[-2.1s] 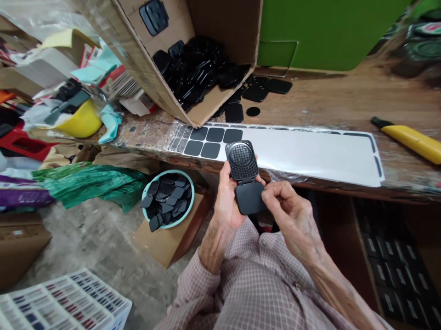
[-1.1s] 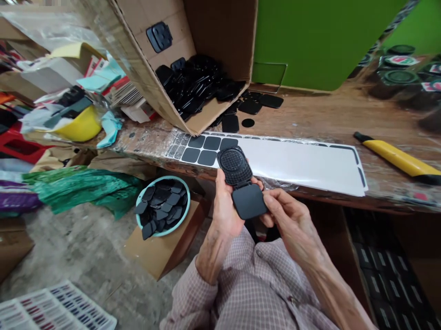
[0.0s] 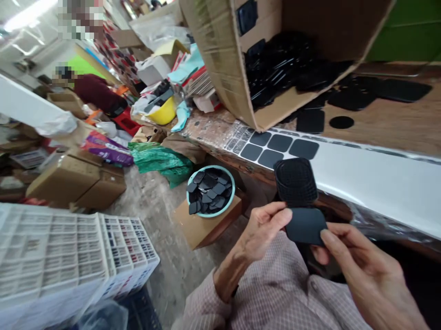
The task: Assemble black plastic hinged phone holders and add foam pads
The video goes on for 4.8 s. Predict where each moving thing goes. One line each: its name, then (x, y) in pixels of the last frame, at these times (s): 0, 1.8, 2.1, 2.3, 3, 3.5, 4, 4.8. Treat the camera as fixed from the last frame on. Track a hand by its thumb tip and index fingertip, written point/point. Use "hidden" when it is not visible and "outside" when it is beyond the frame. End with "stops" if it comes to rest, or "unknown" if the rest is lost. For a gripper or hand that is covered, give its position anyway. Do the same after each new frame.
black hinged phone holder with textured plate: (301, 204) outside outside stops
black hinged phone holder with holes: hidden hidden (417, 39) outside (387, 162) (407, 188) (412, 219) (421, 241)
left hand: (298, 209)/(301, 218) (335, 64)/(322, 63) (371, 53)/(388, 52) (422, 70)/outside (401, 148)/(380, 141) (432, 190)/(426, 203) (385, 200)/(378, 209) (403, 213)/(393, 185)

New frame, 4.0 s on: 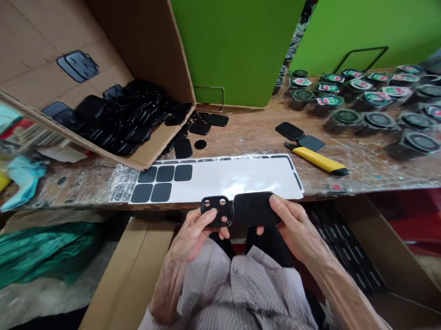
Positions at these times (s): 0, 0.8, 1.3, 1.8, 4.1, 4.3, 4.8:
black hinged phone holder with holes: (234, 210) (244, 220) (219, 209) (204, 200) (250, 134) stops
black hinged phone holder with holes: hidden hidden hidden hidden (208, 124) (229, 151) (252, 141)
yellow utility knife: (318, 159) (318, 159) (318, 159) (303, 161) (323, 164) stops
left hand: (218, 207)/(221, 213) (217, 219)/(221, 193) (214, 187)/(221, 183) (211, 190)/(222, 189) (184, 120)/(189, 121) (202, 149)/(200, 148) (176, 124)/(175, 118)
right hand: (269, 196)/(258, 213) (268, 205)/(262, 206) (294, 170)/(286, 167) (300, 169)/(298, 159) (276, 151)/(270, 145) (255, 148)/(248, 150) (263, 133)/(267, 135)

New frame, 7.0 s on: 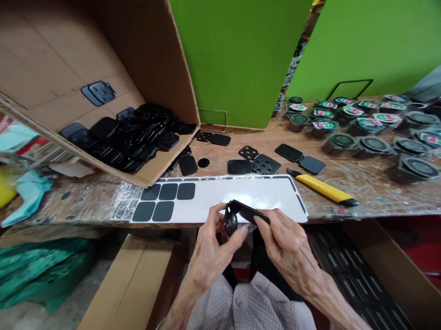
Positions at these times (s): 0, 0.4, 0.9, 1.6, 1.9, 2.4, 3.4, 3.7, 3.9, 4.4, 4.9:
black hinged phone holder with holes: (240, 214) (244, 223) (248, 236) (233, 233) (225, 211) (204, 197) (213, 186) (246, 159) (247, 159) (249, 158) (253, 157)
yellow utility knife: (323, 188) (323, 188) (323, 188) (323, 188) (323, 188) (277, 196) (250, 190) (267, 156) (262, 158) (248, 164) (229, 173)
left hand: (238, 223)/(234, 211) (222, 222)/(231, 224) (223, 229)/(231, 236) (206, 212)/(222, 209) (209, 199)/(216, 197) (217, 187)/(223, 187) (213, 163)/(221, 159) (164, 146)/(161, 142) (154, 152)/(150, 147) (151, 147)/(156, 147) (199, 164)/(202, 171)
right hand: (261, 218)/(255, 220) (277, 203)/(265, 214) (278, 201)/(274, 211) (261, 228)/(255, 225) (289, 195)/(283, 191) (281, 205)/(272, 185) (233, 192)/(238, 194) (257, 164)/(264, 167) unknown

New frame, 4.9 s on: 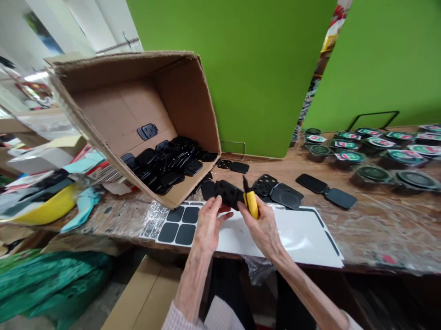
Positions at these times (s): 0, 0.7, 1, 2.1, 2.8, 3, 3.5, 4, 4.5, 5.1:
black hinged phone holder with holes: (229, 194) (246, 228) (246, 235) hidden (266, 186) stops
black hinged phone holder with holes: hidden hidden hidden hidden (222, 177) (236, 204) (248, 221) (249, 231) (231, 231) (219, 218)
yellow utility knife: (252, 202) (280, 242) (301, 237) hidden (289, 195) (252, 225) (287, 238) (298, 244) (281, 252) (249, 236)
left hand: (224, 192)/(225, 198) (241, 232)/(243, 231) (234, 237)/(239, 242) (206, 178)/(207, 178) (216, 171)/(220, 173) (232, 195)/(235, 196) (240, 224)/(242, 228) (227, 234)/(232, 220) (232, 218)/(234, 208) (230, 212)/(234, 203)
right hand: (239, 204)/(240, 209) (271, 237)/(268, 237) (277, 231)/(282, 234) unknown

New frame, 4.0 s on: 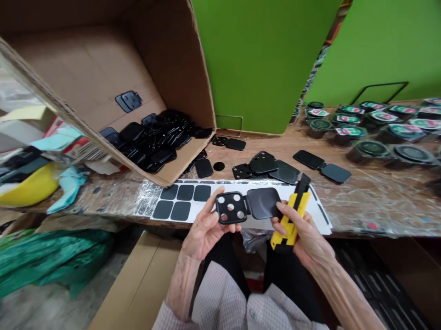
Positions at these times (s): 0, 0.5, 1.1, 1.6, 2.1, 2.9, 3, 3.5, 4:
black hinged phone holder with holes: (247, 205) (232, 204) (216, 191) (211, 199) (240, 187) (263, 177) stops
black hinged phone holder with holes: hidden hidden hidden hidden hidden hidden (165, 150) (230, 183) (233, 184)
yellow utility knife: (292, 216) (275, 224) (245, 211) (267, 184) (273, 176) (279, 168) (278, 167) (250, 179) (260, 200)
left hand: (222, 210)/(226, 196) (227, 194)/(229, 184) (225, 188)/(230, 178) (228, 195)/(233, 188) (171, 144)/(162, 135) (158, 148)/(160, 140) (161, 148)/(162, 142) (237, 191)/(228, 169) (233, 180)/(233, 175)
right hand: (275, 202)/(279, 206) (262, 209)/(263, 209) (266, 208)/(240, 196) (256, 188)/(251, 186) unknown

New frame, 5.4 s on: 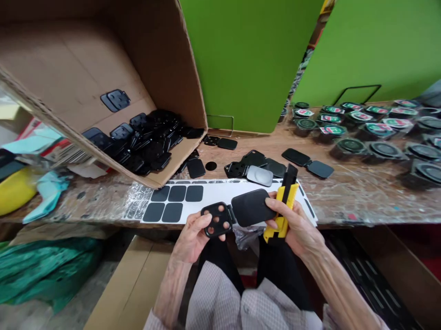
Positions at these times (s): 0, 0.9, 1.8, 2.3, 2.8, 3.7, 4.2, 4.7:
black hinged phone holder with holes: (233, 214) (225, 216) (229, 224) (249, 192) (256, 189) (268, 185) stops
black hinged phone holder with holes: hidden hidden hidden hidden hidden (243, 196) (229, 209) (238, 212)
yellow utility knife: (283, 207) (283, 212) (269, 232) (292, 205) (287, 203) (277, 200) (245, 241) (284, 212)
left hand: (214, 214)/(221, 210) (209, 215)/(213, 218) (192, 217)/(208, 207) (182, 175)/(187, 177) (165, 155)/(165, 152) (247, 210)/(242, 190) (221, 198)/(227, 187) (227, 214)/(236, 220)
right hand: (267, 198)/(268, 199) (262, 204)/(263, 205) (252, 221)/(258, 219) (269, 196)/(277, 197) unknown

